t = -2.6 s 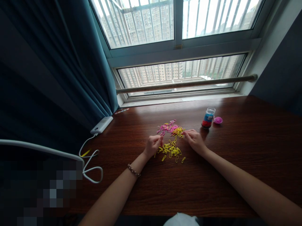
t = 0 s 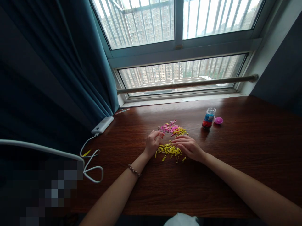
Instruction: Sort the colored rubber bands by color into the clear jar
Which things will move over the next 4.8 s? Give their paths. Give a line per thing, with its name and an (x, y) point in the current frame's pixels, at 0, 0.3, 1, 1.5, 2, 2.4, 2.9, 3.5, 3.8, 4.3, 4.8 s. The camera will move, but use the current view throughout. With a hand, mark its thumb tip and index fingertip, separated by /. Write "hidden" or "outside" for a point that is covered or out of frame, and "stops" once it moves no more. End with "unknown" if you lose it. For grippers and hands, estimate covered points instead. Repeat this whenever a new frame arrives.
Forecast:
yellow rubber band: hidden hidden hidden (160, 129) (172, 143) hidden hidden hidden hidden hidden hidden
yellow rubber band: hidden hidden hidden (184, 133) (180, 137) (171, 143) hidden hidden hidden hidden hidden
yellow rubber band: hidden hidden hidden hidden hidden hidden hidden (163, 129) (169, 135) hidden hidden
yellow rubber band: hidden hidden hidden hidden hidden hidden hidden (185, 132) (186, 133) (173, 141) hidden
left hand: (162, 134)/(165, 138) (160, 131)/(162, 129) (163, 130)/(166, 128) (161, 131)/(160, 131) (174, 148)/(169, 151) (161, 126)/(162, 126) (165, 126)/(168, 124) (162, 129)/(162, 128) (169, 135)/(169, 136) (169, 132)/(169, 128) (171, 134)/(171, 130)
right hand: (180, 145)/(172, 145) (185, 133)/(183, 136) (185, 134)/(183, 137) (186, 133)/(183, 137) (184, 138)/(180, 139) (179, 148)/(172, 144) (188, 130)/(185, 134) (189, 134)/(187, 134) (189, 133)/(187, 132) (177, 147)/(174, 141) (187, 133)/(184, 133)

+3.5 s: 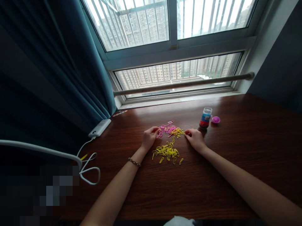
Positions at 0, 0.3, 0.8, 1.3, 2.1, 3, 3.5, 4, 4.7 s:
yellow rubber band: (160, 130) (166, 136) hidden hidden hidden hidden hidden hidden hidden
yellow rubber band: (183, 132) (183, 133) (170, 143) hidden hidden hidden hidden hidden hidden
left hand: (160, 130)/(160, 129) (166, 136)/(167, 137) (166, 133)/(167, 129) (168, 135)/(169, 131) (165, 132)/(162, 128) (169, 136)/(167, 130) (168, 135)/(166, 129) (164, 134)/(165, 134) (169, 135)/(170, 129)
right hand: (186, 134)/(185, 134) (187, 134)/(184, 133) (174, 148)/(170, 143) (185, 134)/(182, 134) (185, 133)/(182, 133) (185, 133)/(181, 132) (185, 133)/(180, 133) (180, 139)/(176, 139) (183, 135)/(180, 134)

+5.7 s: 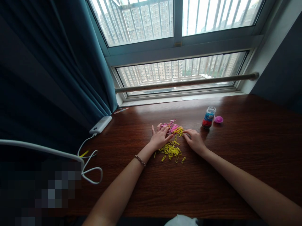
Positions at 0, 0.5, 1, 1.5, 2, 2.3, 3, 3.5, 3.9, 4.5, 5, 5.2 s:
yellow rubber band: hidden hidden hidden hidden hidden hidden (161, 126) (167, 138) (165, 139) (164, 144) hidden hidden
left hand: (173, 135)/(172, 128) (174, 136)/(173, 128) (174, 136)/(172, 127) (174, 136)/(171, 127) (162, 130)/(164, 129) (163, 129)/(164, 128) (161, 127)/(162, 127) (164, 137)/(167, 139) (165, 138)/(166, 143) stops

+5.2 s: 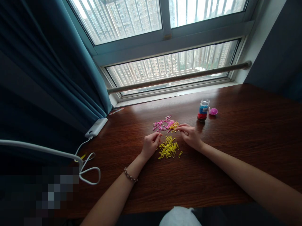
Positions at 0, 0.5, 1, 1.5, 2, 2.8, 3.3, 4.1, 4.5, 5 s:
left hand: (161, 136)/(162, 137) (168, 141)/(170, 135) (173, 145)/(175, 134) (164, 137)/(164, 133) (161, 134)/(162, 131) (159, 133)/(160, 136) (168, 139)/(169, 128) (170, 140)/(172, 129) (170, 140)/(171, 130) (164, 135)/(164, 126)
right hand: (181, 131)/(175, 130) (184, 130)/(178, 129) (184, 130)/(179, 129) (185, 130)/(179, 130) (181, 132)/(174, 133) (181, 129)/(176, 125) (183, 126)/(178, 120) (183, 127)/(178, 123) (183, 127)/(178, 123) (180, 131)/(176, 131)

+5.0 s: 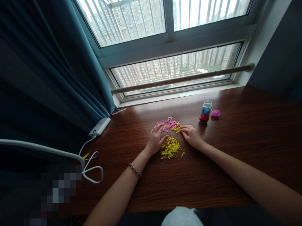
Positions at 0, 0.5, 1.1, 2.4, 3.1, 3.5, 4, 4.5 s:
yellow rubber band: hidden hidden hidden (169, 128) (160, 130) (163, 135) hidden hidden
left hand: (167, 135)/(166, 127) (159, 130)/(159, 129) (163, 132)/(164, 134) (168, 135)/(171, 129) (159, 130)/(157, 130) (162, 138)/(166, 132) (166, 138)/(167, 141) (173, 142)/(176, 133)

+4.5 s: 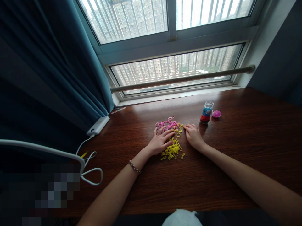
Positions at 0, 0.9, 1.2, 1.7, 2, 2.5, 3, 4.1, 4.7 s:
left hand: (173, 142)/(176, 134) (162, 133)/(161, 131) (162, 135)/(163, 133) (158, 135)/(154, 140) (160, 143)/(155, 151) (163, 137)/(163, 139) (167, 137)/(170, 137) (169, 133)/(172, 131) (162, 126)/(161, 125)
right hand: (187, 130)/(181, 129) (185, 131)/(178, 128) (180, 139)/(174, 137) (181, 137)/(174, 135) (180, 138)/(174, 137) (178, 140)/(172, 140) (180, 138)/(174, 138) (184, 133)/(179, 132) (183, 133)/(179, 133)

